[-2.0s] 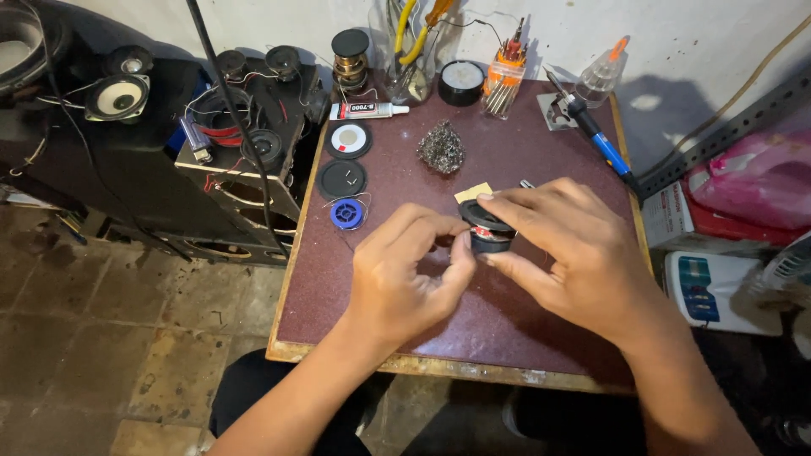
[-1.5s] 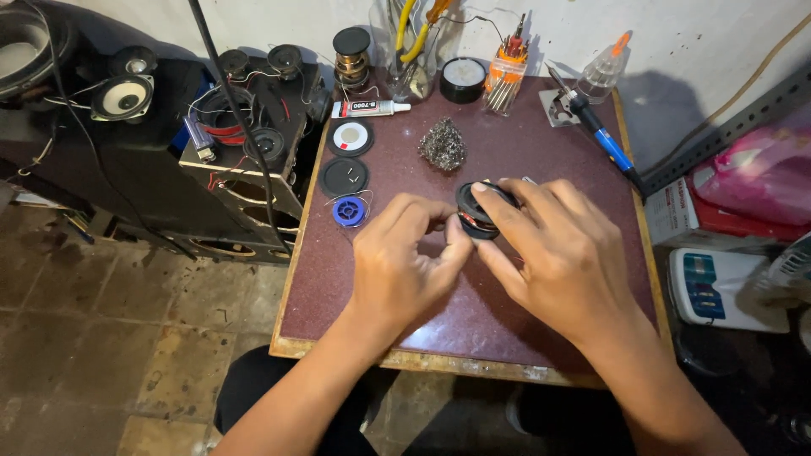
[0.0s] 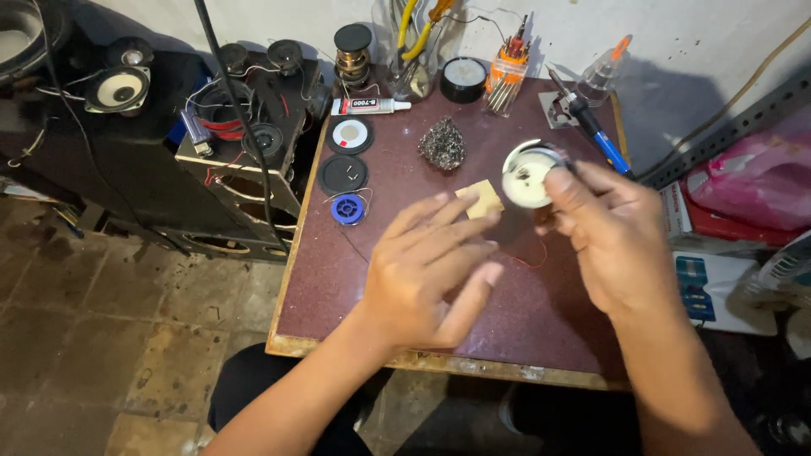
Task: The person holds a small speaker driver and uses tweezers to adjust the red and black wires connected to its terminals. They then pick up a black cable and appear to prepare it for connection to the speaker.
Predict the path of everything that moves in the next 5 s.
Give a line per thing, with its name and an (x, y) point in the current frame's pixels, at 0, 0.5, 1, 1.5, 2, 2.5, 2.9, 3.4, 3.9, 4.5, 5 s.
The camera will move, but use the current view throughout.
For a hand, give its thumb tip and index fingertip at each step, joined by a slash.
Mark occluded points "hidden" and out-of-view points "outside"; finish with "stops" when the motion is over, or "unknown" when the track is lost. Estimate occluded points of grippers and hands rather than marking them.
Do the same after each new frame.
small round black speaker driver: (533, 175) (552, 198) (533, 238) (542, 234) (537, 240) (511, 248) (491, 253) (490, 266) (490, 265) (493, 269) (500, 255)
left hand: (494, 266)/(496, 252) (543, 336)/(499, 241) (434, 375)/(402, 292) (235, 317)/(175, 266) (315, 309)/(312, 306) (511, 255)/(489, 254) (479, 256)/(477, 261) (470, 262)/(475, 270) (467, 256)/(466, 266) (472, 259)/(497, 223) (474, 265)/(473, 252)
right hand: (550, 179)/(539, 167) (571, 209)/(558, 184) (542, 244)/(530, 228) (557, 244)/(537, 227) (527, 277)/(550, 219) (501, 276)/(517, 223) (478, 283)/(492, 233) (480, 297)/(493, 237) (485, 299)/(497, 240) (502, 302)/(510, 233) (502, 285)/(513, 237)

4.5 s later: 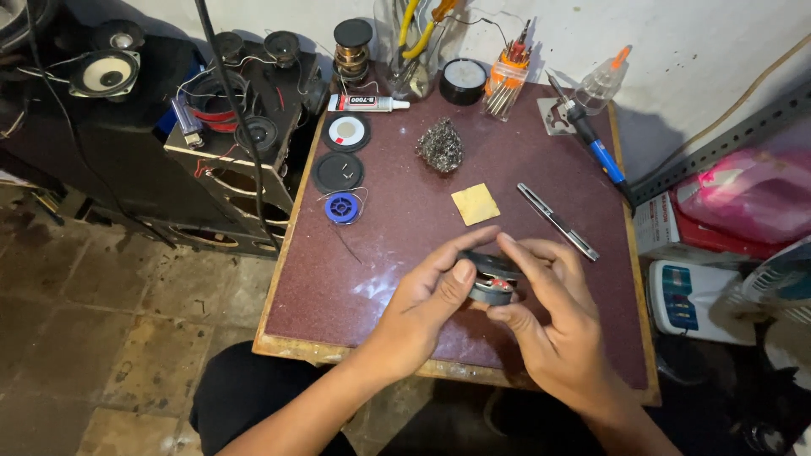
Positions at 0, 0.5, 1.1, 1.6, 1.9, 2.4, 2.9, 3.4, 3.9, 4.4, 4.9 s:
left hand: (470, 268)/(496, 230) (472, 274)/(471, 260) (470, 277)/(470, 276) (461, 281)/(463, 278) (460, 281)/(460, 280) (469, 277)/(471, 270) (463, 279)/(462, 273) (452, 271)/(454, 266) (483, 283)/(480, 263) (474, 277)/(475, 267) (468, 275)/(468, 273)
right hand: (497, 311)/(509, 241) (498, 294)/(511, 246) (494, 297)/(501, 245) (493, 301)/(494, 250) (490, 302)/(494, 252) (494, 296)/(500, 250) (491, 296)/(494, 251) (498, 293)/(508, 245) (502, 289)/(510, 239) (496, 293)/(505, 248) (493, 295)/(498, 252)

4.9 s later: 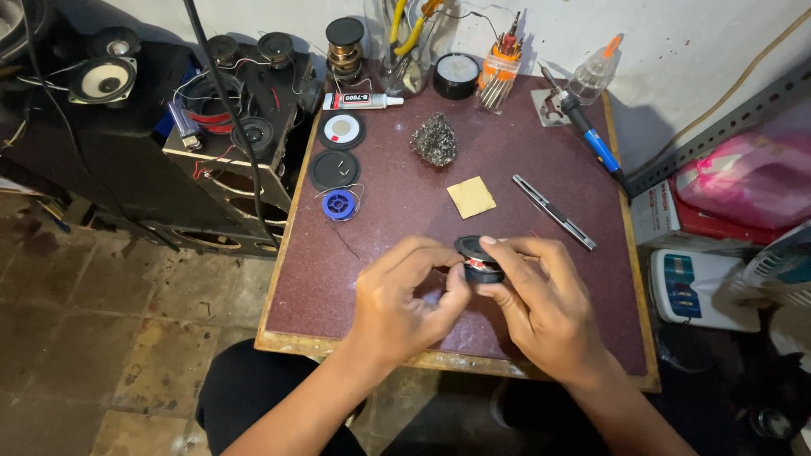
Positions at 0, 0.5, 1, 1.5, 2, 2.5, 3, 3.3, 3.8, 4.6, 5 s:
small round black speaker driver: (480, 258) (488, 256) (493, 256) (492, 265) (471, 258) (472, 252) (513, 235) (511, 246) (506, 263) (498, 266) (501, 267)
left hand: (460, 265)/(461, 262) (452, 324)/(446, 333) (489, 280)/(473, 274) (464, 272)/(478, 221) (445, 266)/(476, 211) (470, 277)/(467, 204) (460, 264)/(470, 282) (504, 321)/(507, 239) (492, 310)/(497, 254) (484, 303)/(471, 275) (491, 306)/(488, 291)
right hand: (487, 284)/(490, 242) (496, 280)/(505, 231) (500, 288)/(507, 245) (496, 295)/(512, 275) (487, 300)/(507, 282) (468, 300)/(516, 226) (495, 271)/(528, 205) (506, 282)/(502, 214) (516, 305)/(497, 223) (528, 296)/(481, 257) (528, 296)/(488, 262)

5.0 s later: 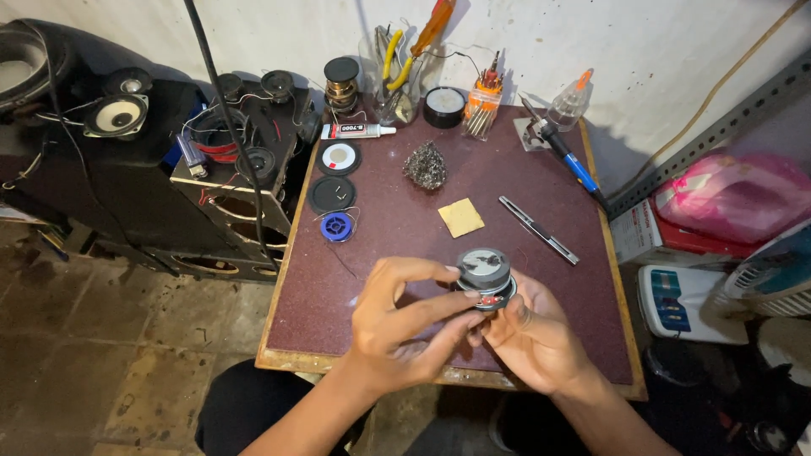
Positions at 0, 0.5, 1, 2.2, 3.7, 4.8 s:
left hand: (477, 314)/(473, 300) (474, 307)/(464, 289) (471, 305)/(463, 296) (465, 302)/(468, 288) (469, 296)/(458, 288) (457, 276)/(472, 243)
right hand: (512, 305)/(475, 276) (509, 309)/(486, 266) (503, 314)/(478, 255) (507, 304)/(483, 275) (475, 307)/(482, 240) (453, 310)/(488, 245)

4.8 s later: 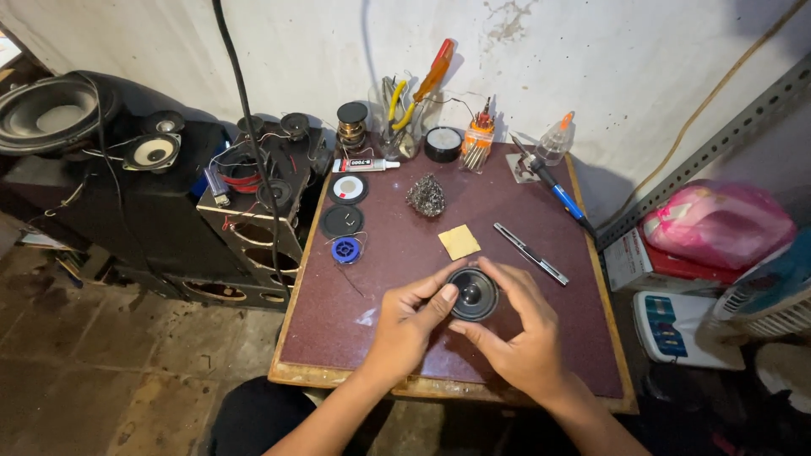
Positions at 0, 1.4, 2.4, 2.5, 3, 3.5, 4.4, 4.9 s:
small round black speaker driver: (470, 294) (459, 279) (424, 290) (426, 291) (428, 295) (433, 291) (439, 302) (444, 286)
left hand: (456, 290)/(469, 261) (374, 243)/(391, 247) (439, 284)/(439, 264) (451, 295)/(440, 256) (447, 310)/(437, 258) (453, 310)/(440, 258) (440, 329)/(437, 273) (451, 313)/(438, 271)
right hand: (453, 321)/(483, 262) (447, 303)/(462, 249) (499, 288)/(491, 284) (501, 279)/(493, 272) (495, 290)/(487, 277) (474, 226)/(473, 213) (289, 209)/(295, 185) (297, 182)/(304, 159)

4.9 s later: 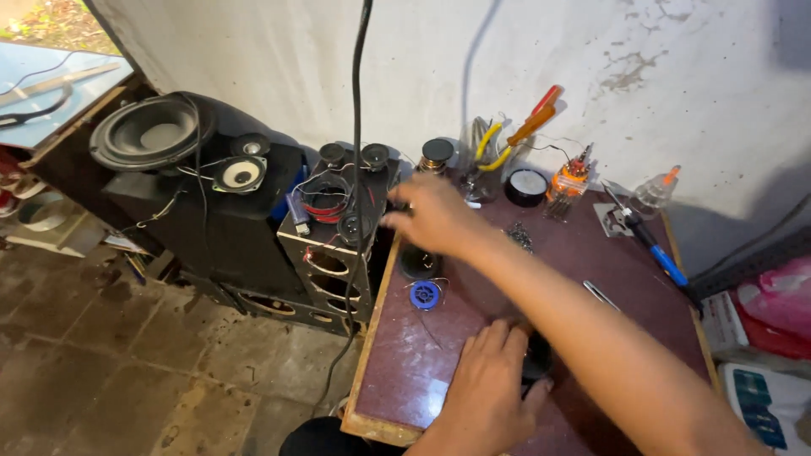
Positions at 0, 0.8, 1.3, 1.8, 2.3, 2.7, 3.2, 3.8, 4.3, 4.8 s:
short black cable with white wire end: (551, 147) (525, 147) (546, 121) (574, 235) (525, 329) (516, 326) (521, 327) (528, 331) (531, 333) (545, 346)
left hand: (544, 388)/(530, 338) (549, 385)/(537, 320) (560, 383)/(534, 312) (527, 328)/(543, 308) (488, 304)/(498, 295) (515, 325)/(517, 335) (523, 330)/(527, 326) (526, 333)/(529, 328) (522, 331)/(527, 353) (540, 348)/(548, 344)
right hand: (381, 222)/(387, 198) (530, 153)/(529, 149) (562, 101)/(562, 105) (620, 177)/(621, 182) (574, 367)/(564, 360) (636, 334)/(632, 313) (547, 367)/(576, 362) (586, 354)/(602, 340) (572, 358)/(574, 357) (570, 358)/(574, 358)

